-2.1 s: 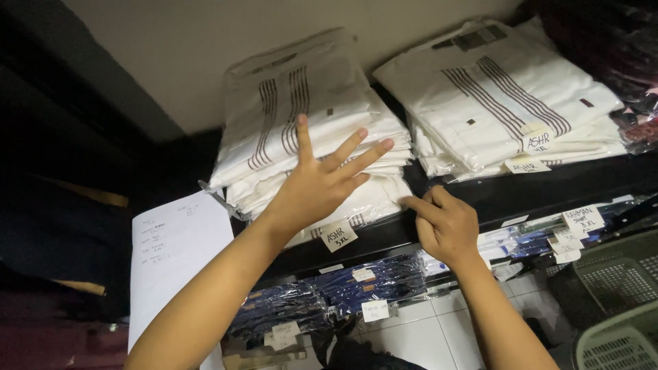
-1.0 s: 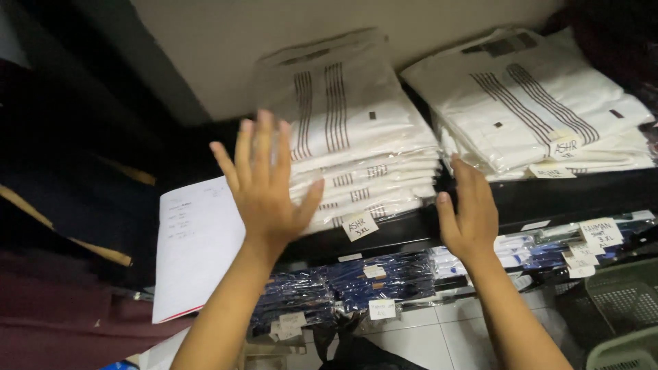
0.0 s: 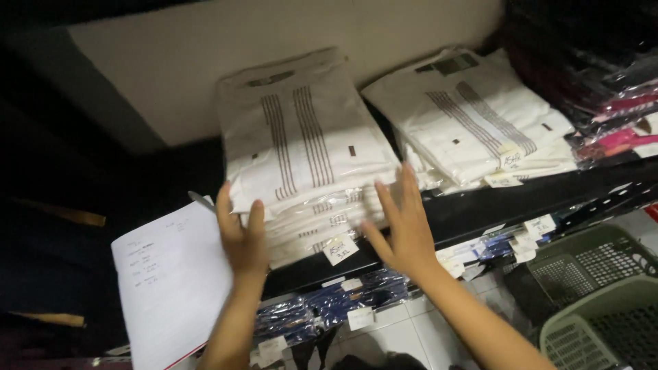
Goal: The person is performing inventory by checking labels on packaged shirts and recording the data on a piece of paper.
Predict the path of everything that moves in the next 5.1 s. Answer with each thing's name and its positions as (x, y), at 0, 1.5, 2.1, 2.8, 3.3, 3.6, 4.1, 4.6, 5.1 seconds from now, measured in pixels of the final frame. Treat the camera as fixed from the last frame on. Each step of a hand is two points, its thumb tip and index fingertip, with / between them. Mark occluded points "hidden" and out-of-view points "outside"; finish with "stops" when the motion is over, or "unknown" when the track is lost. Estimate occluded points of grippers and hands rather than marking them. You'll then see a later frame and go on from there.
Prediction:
packaged white striped shirt: (468, 113) (510, 155) (293, 125) (296, 129) (303, 129) (312, 136) (312, 125) stops
stack of packaged white shirts: (303, 162) (345, 215) stops
handwritten ASHR 4XL label: (511, 158) (531, 220) (302, 182) (301, 188) (299, 190) (299, 190) (300, 187) (302, 185) (303, 182)
left hand: (261, 205)/(227, 186) (500, 166)/(479, 135) (239, 159)/(213, 159) (239, 161)/(217, 162) (319, 90)/(291, 72) (354, 89)/(323, 58) (359, 166)/(358, 131) (367, 199)/(361, 142) (304, 179)/(308, 181)
right hand: (360, 221)/(373, 177) (592, 147)/(575, 118) (345, 120)/(360, 99) (405, 120)/(414, 116) (451, 188)/(455, 129) (452, 185)/(455, 128) (548, 124)/(529, 110) (518, 168)/(507, 144) (510, 160)/(506, 136)

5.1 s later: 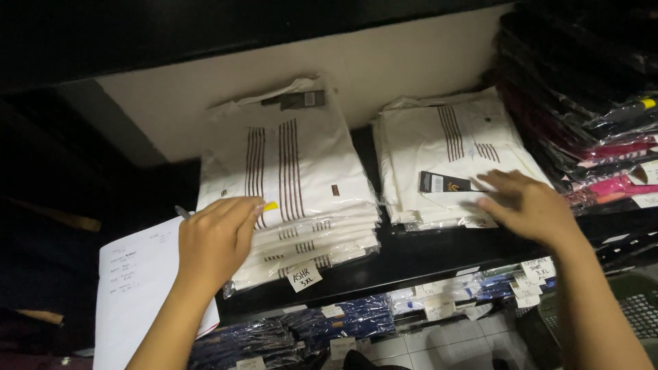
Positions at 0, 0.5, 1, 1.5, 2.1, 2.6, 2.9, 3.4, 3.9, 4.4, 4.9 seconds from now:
packaged white striped shirt: (278, 162) (278, 162) (278, 162) (278, 162) (278, 162) (278, 162) (287, 158) (288, 130) (220, 178) (86, 292) (64, 255)
packaged white striped shirt: (454, 156) (454, 156) (454, 156) (454, 156) (454, 156) (454, 156) (454, 156) (464, 161) (486, 124) (272, 150) (260, 152)
handwritten ASHR 4XL label: (267, 208) (271, 201) (279, 192) (287, 177) (492, 174) (481, 216) (481, 215) (486, 229) (559, 104) (288, 188) (273, 207)
left hand: (255, 207)/(261, 208) (266, 202)/(250, 184) (269, 224)/(251, 191) (271, 218)/(256, 185) (269, 220)/(262, 192) (270, 223)/(265, 190) (269, 222)/(268, 193) (215, 137)/(215, 137) (133, 167)/(119, 183) outside outside
right hand: (478, 201)/(481, 176) (281, 221)/(272, 190) (266, 199)/(270, 197) (266, 177)/(275, 177) (496, 173)/(500, 165) (497, 222)/(489, 194) (496, 211)/(487, 188) (511, 221)/(476, 185) (546, 109)/(534, 135) (277, 210)/(279, 169) (279, 232)/(268, 180)

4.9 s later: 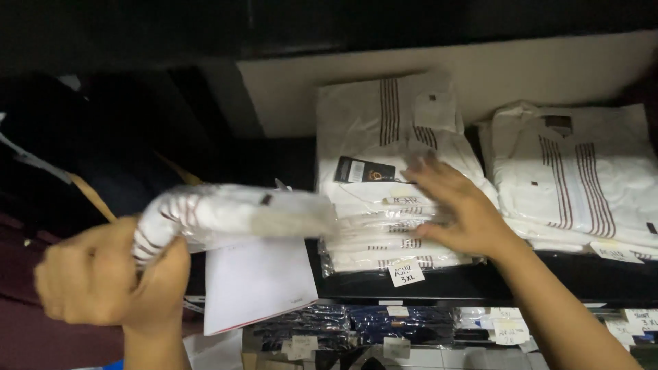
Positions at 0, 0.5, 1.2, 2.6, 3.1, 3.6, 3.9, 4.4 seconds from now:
packaged white striped shirt: (236, 214) (325, 167) (390, 138) (401, 149) stops
packaged white striped shirt: (571, 180) (571, 180) (571, 180) (571, 180) (571, 180) (571, 180) (578, 186) (569, 194)
handwritten ASHR 4XL label: (402, 199) (404, 205) (406, 214) stops
left hand: (130, 207)/(139, 230) (262, 174)/(276, 181) (362, 180)/(345, 148) (387, 111)/(366, 105) (341, 179)/(321, 157) (392, 332)/(377, 313) (455, 349)/(458, 338) (463, 355)/(470, 350)
right hand: (415, 227)/(407, 172) (400, 89)/(390, 89) (426, 136)/(430, 107) (417, 105)/(422, 99) (461, 161)/(445, 157) (553, 243)/(553, 218) (596, 254)/outside (631, 272)/(635, 243)

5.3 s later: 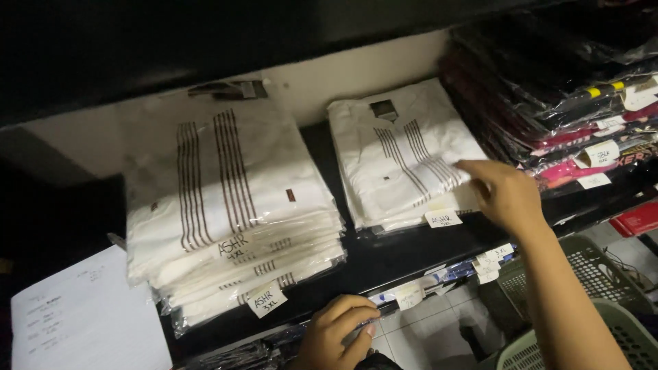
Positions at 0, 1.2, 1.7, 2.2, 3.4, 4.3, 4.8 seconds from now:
packaged white striped shirt: (406, 152) (402, 277) (413, 312) (341, 260) (196, 161) (238, 186) (245, 194)
left hand: (370, 325)/(378, 315) (361, 332)/(358, 319) outside/(329, 319) (172, 201)/(139, 111) (134, 253)/(134, 220) (124, 56)/(117, 41) (144, 153)/(139, 137)
right hand: (467, 181)/(453, 163) (436, 207)/(447, 173) unknown

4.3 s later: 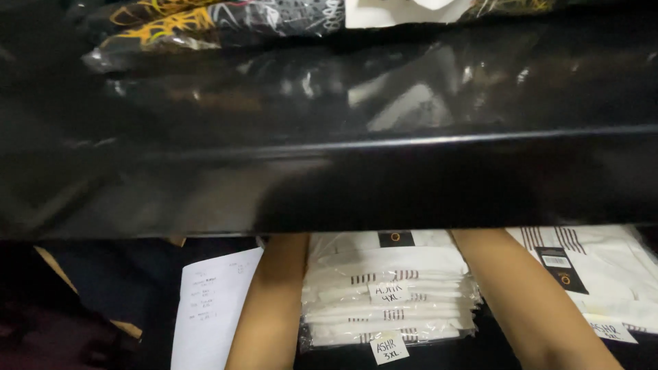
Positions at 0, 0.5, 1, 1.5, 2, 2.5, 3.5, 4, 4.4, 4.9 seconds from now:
packaged white striped shirt: (386, 243) (389, 252) (392, 261) (395, 270) (389, 221) (380, 189) (384, 172) (385, 193) (390, 207) (390, 207)
white lined notebook: (211, 308) (211, 308) (211, 308) (211, 308) (211, 308) (211, 308) (211, 308) (211, 308) (232, 337) outside
gray pen: (266, 274) (266, 274) (266, 274) (266, 274) (266, 274) (266, 274) (266, 274) (266, 274) (266, 274) (246, 277)
left hand: (344, 123)/(334, 108) (305, 191)/(301, 175) (306, 212)/(302, 194) (350, 179)/(337, 159) (364, 201)/(349, 175) (351, 303)/(367, 258) (348, 241)/(348, 221) (283, 297)/(291, 258) outside outside
right hand: (411, 108)/(425, 111) (424, 161)/(429, 152) (441, 196)/(441, 180) (422, 205)/(419, 182) (405, 240)/(397, 201) (432, 300)/(425, 272) (463, 263)/(461, 264) outside/(540, 356) outside (259, 327)/(249, 286)

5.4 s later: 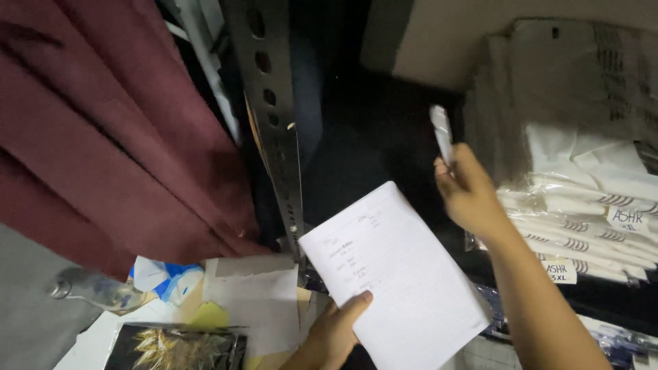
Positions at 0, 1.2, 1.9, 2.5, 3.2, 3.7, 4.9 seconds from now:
white lined notebook: (396, 277) (390, 263) (392, 260) (391, 259) (393, 206) (396, 193) (550, 228)
gray pen: (443, 139) (411, 196) (412, 201) (420, 194) (430, 209) (451, 203) (573, 237)
left hand: (370, 291)/(374, 276) (335, 248)/(345, 239) (335, 249)/(345, 243) (338, 253)/(341, 242) (382, 221)/(360, 172) (392, 271)/(397, 237) outside
right hand: (435, 173)/(434, 171) (367, 205)/(386, 213) (368, 205)/(387, 213) (375, 199)/(394, 208) (452, 231)/(461, 209) (420, 245)/(457, 216) outside

